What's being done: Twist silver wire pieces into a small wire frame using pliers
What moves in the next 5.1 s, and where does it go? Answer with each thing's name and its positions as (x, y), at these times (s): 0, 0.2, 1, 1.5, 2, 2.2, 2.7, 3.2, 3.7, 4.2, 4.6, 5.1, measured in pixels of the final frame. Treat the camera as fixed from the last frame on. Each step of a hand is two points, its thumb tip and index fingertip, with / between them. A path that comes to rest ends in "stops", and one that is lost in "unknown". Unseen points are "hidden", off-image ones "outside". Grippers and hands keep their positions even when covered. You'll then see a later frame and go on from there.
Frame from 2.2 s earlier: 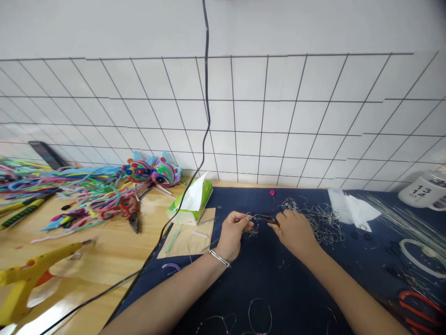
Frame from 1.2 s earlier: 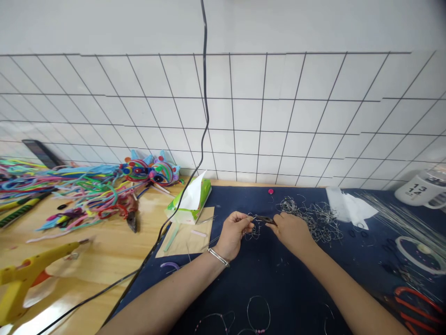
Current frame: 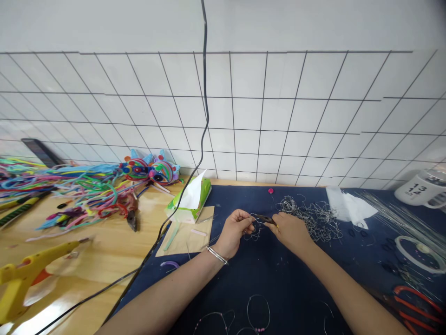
left hand: (253, 219)/(252, 219) (253, 219)/(252, 220) (251, 220)/(250, 219) (252, 220)/(252, 219) (251, 223)/(252, 220) (252, 222)/(252, 220) (252, 222)/(252, 220) (253, 222)/(252, 220) (255, 225)/(254, 221) (258, 228)/(257, 222) (258, 228)/(257, 221) (257, 225)/(256, 223)

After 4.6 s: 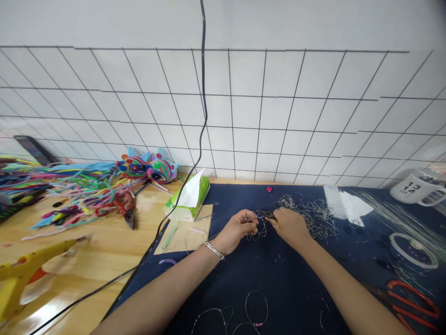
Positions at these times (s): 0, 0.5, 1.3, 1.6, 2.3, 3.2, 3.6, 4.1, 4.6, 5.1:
left hand: (257, 226)/(255, 219) (256, 222)/(255, 220) (255, 220)/(254, 218) stops
right hand: (271, 218)/(279, 220) (270, 219)/(278, 221) (267, 221)/(275, 222) (268, 220)/(275, 222) (269, 221)/(276, 221) (270, 221)/(276, 223) (270, 222)/(276, 224) (270, 223)/(276, 225) (267, 225)/(276, 226) (266, 225)/(274, 227)

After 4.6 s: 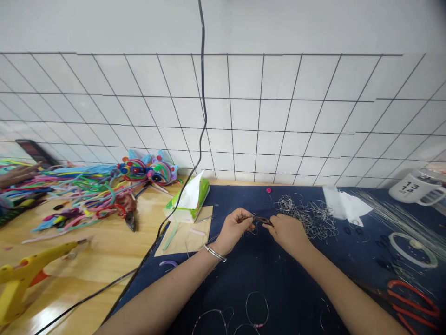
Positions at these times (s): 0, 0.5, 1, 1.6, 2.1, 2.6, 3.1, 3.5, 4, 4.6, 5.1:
flower-shaped silver wire frame: (253, 225) (251, 224) (251, 224) (251, 225) (252, 225) (251, 230) (249, 232) (247, 236) stops
right hand: (267, 225)/(275, 227) (265, 226)/(274, 228) (268, 224)/(275, 224) (271, 223)/(277, 224) (274, 218)/(280, 219) (270, 223)/(276, 223) stops

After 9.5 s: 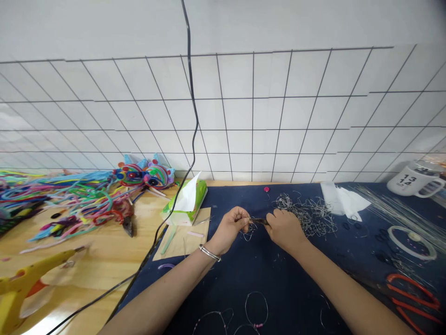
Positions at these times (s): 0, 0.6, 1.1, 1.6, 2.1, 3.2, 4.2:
yellow-handled pliers: (263, 221) (263, 222) (263, 223) (263, 222) (263, 223) (277, 232) (290, 230)
flower-shaped silver wire frame: (247, 229) (247, 229) (248, 229) (247, 229) (246, 230) (249, 232) (250, 242)
left hand: (249, 219)/(249, 219) (249, 219)/(249, 219) (249, 219)/(249, 219) (250, 220)/(248, 219) (249, 221)/(248, 219) (250, 220)/(252, 220) (243, 236)/(241, 234)
right hand: (268, 221)/(272, 223) (266, 223)/(273, 226) (262, 226)/(270, 229) (268, 224)/(273, 225) (267, 224)/(272, 225) (276, 242)/(281, 232) (263, 230)/(261, 234)

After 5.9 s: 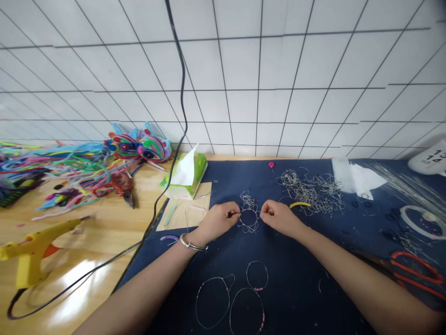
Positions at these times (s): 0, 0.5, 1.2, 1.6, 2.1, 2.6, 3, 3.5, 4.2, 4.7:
flower-shaped silver wire frame: (249, 219) (247, 218) (248, 220) (247, 226) (245, 227) (244, 221) (245, 222) (247, 222) (245, 223) (226, 192)
left hand: (238, 215)/(239, 217) (237, 215)/(238, 217) (237, 218)/(239, 216) (235, 228)/(237, 227) (232, 227)/(235, 224) (229, 220)/(233, 219) (232, 216)/(237, 212) (237, 218)/(237, 214) (237, 214)/(238, 214) (214, 188)/(215, 189)
right hand: (264, 216)/(264, 216) (259, 227)/(260, 227) (261, 224)/(261, 226) (262, 228)/(261, 229) (260, 229)/(261, 231) (264, 225)/(263, 227) (259, 217)/(258, 216) (256, 220)/(256, 209) (256, 217)/(256, 213) (257, 213)/(256, 214)

